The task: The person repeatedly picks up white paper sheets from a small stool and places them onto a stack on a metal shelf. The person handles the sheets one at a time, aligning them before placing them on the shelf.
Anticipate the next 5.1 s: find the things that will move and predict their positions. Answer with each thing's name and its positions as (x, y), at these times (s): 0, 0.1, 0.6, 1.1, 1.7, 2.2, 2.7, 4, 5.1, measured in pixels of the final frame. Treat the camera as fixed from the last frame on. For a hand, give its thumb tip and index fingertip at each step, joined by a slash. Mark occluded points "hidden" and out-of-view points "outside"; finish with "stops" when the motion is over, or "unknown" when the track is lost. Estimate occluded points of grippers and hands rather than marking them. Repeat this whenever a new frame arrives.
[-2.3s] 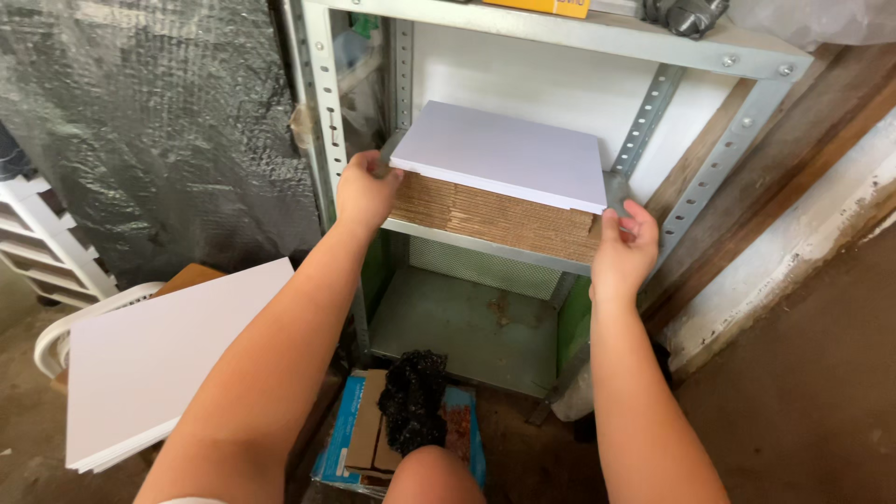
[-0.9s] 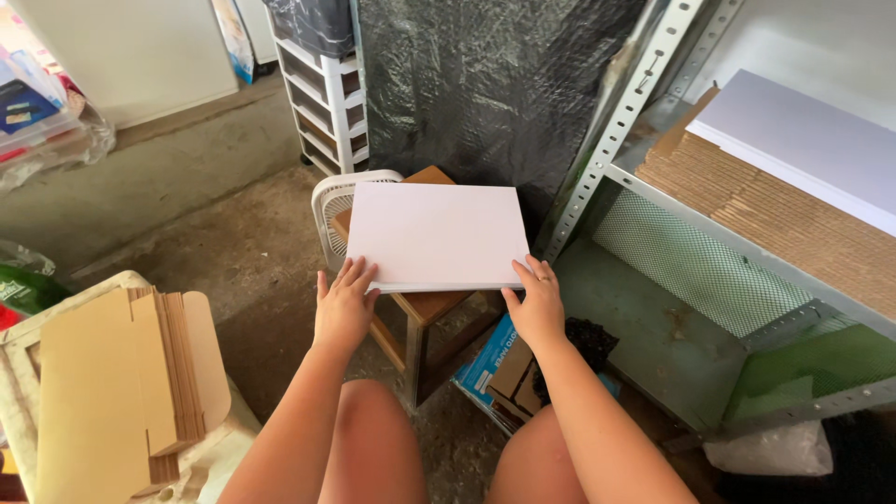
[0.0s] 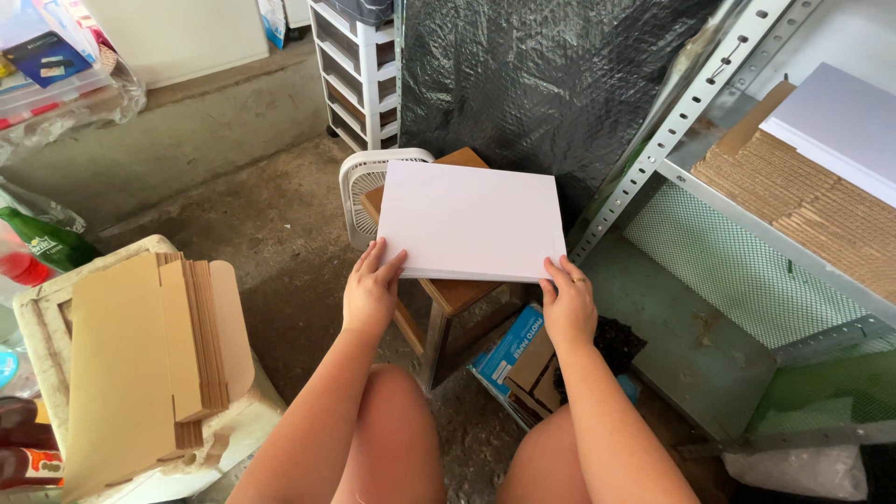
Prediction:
white paper sheet: (470, 220) (470, 220) (470, 220) (470, 220) (471, 223) (469, 222) (470, 222) (471, 228) (474, 267)
left hand: (399, 268)/(404, 254) (400, 268)/(404, 254) (392, 270)/(400, 254) (391, 270)/(397, 256) (393, 273)/(397, 262) (398, 275)/(394, 262) (393, 273)/(394, 261) (387, 261)/(370, 257) (377, 298)/(366, 295)
right hand: (540, 282)/(546, 260) (540, 281)/(546, 261) (543, 282)/(546, 262) (546, 283)/(545, 263) (549, 284)/(548, 266) (549, 283)/(547, 268) (548, 281)/(544, 273) (565, 275)/(574, 274) (570, 307)/(579, 316)

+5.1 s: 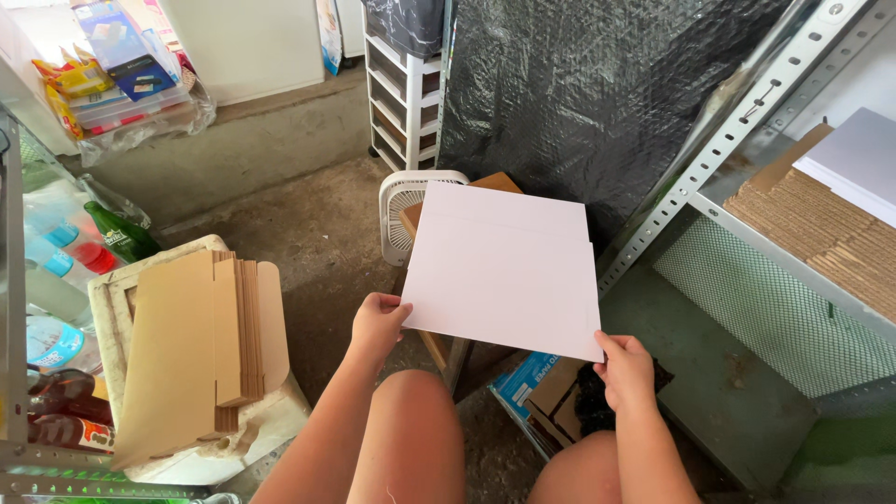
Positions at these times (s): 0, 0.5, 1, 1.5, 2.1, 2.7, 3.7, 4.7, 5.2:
white paper sheet: (503, 283) (503, 282) (503, 283) (505, 282) (503, 280) (514, 286) (783, 317) outside outside
left hand: (409, 307)/(398, 303) (410, 316)/(401, 289) (411, 317)/(404, 290) (412, 314)/(405, 291) (411, 314)/(405, 289) (411, 312)/(407, 292) (583, 345)/(557, 270) (824, 183)/(809, 147) (839, 154)/(836, 128)
right hand: (595, 330)/(604, 340) (591, 341)/(604, 326) (591, 342)/(599, 322) (596, 341)/(603, 324) (598, 346)/(598, 331) (612, 358)/(614, 340) outside outside outside

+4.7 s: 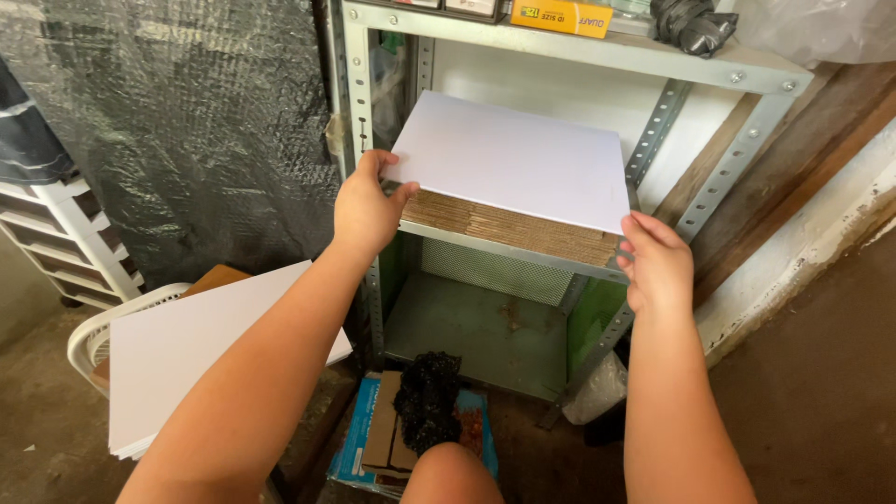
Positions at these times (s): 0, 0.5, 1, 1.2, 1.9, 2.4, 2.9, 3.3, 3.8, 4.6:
white paper sheet: (511, 158) (516, 140) (516, 151) (517, 153) (519, 157) (520, 156) (520, 156) (506, 159) stops
left hand: (415, 189)/(392, 166) (427, 160)/(416, 142) (432, 167)/(425, 152) (432, 167)/(426, 152) (435, 171)/(428, 159) (434, 172)/(430, 164) (428, 178)/(430, 165) (434, 202)/(431, 158) (405, 260)/(377, 212) (197, 431)/(189, 401)
right hand: (625, 217)/(633, 215) (613, 185)/(623, 184) (608, 189)/(616, 188) (610, 189)/(616, 188) (613, 194)/(618, 193) (608, 200)/(618, 193) (609, 198)/(611, 197) (613, 201)/(612, 199) (574, 203)/(576, 198) (340, 362)/(338, 345)

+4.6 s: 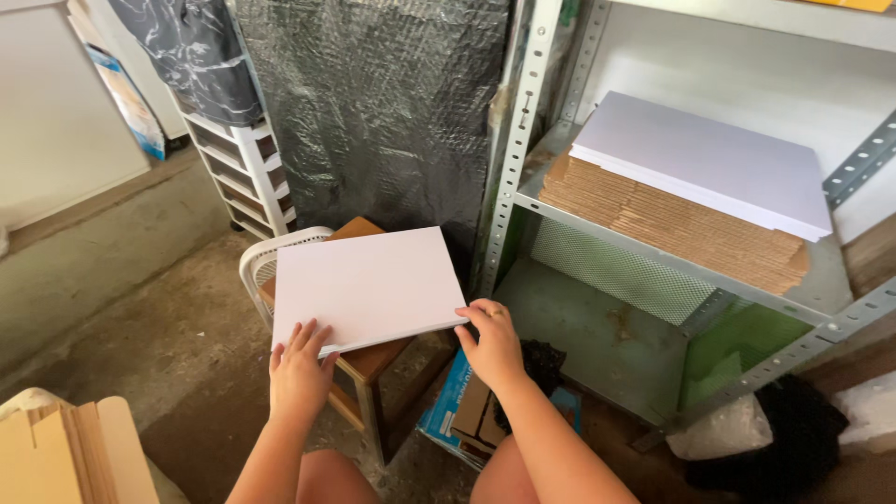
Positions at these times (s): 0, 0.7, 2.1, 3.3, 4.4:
white paper sheet: (367, 290) (367, 290) (359, 290) (357, 293) (355, 324)
left hand: (332, 356)/(329, 329) (315, 351)/(319, 334) (315, 347)/(275, 333) (317, 346)/(271, 334) (294, 377)/(269, 376)
right hand: (459, 326)/(459, 310) (432, 332)/(436, 311) (444, 323)/(472, 299) (442, 322)/(469, 309) (458, 344)/(479, 341)

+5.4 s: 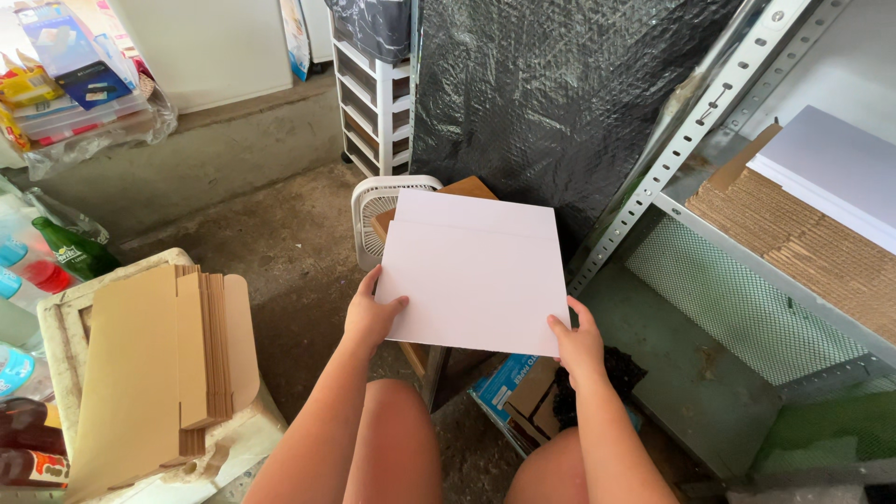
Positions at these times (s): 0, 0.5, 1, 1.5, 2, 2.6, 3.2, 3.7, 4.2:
white paper sheet: (473, 288) (471, 288) (472, 287) (471, 288) (513, 304) (684, 325) outside outside outside
left hand: (404, 299)/(377, 269) (402, 300)/(373, 273) (386, 310)/(374, 283) (388, 312)/(375, 286) (413, 316)/(399, 299) (543, 351)/(520, 283) (735, 272)/(709, 188) (806, 181)/(777, 135) (808, 162)/(785, 127)
right hand: (550, 316)/(567, 301) (553, 320)/(571, 305) (562, 343)/(569, 323) (565, 344)/(570, 324) (624, 387)/(628, 363) (835, 493)/(846, 459) outside outside outside

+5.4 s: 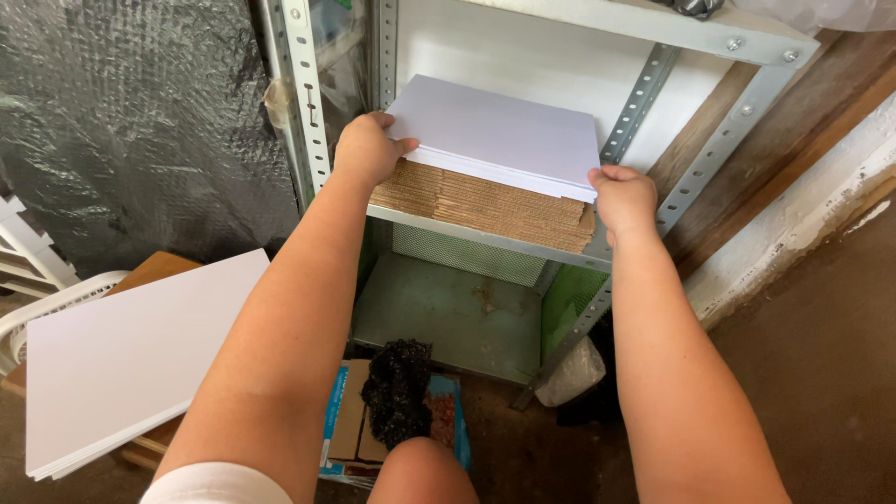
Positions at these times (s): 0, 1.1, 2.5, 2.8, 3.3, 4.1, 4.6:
white paper sheet: (493, 130) (494, 130) (478, 144) stops
left hand: (412, 146)/(389, 126) (393, 148)/(393, 135) (322, 335)/(302, 280) (154, 442)/(118, 408) (23, 491)/(0, 477) (46, 459)/(31, 458) (36, 467)/(23, 466)
right hand: (589, 172)/(596, 171) (588, 179)/(591, 172) (542, 227)/(545, 218) (434, 285)/(432, 279) (299, 348)/(298, 335) (291, 350)/(304, 332) (294, 347)/(310, 339)

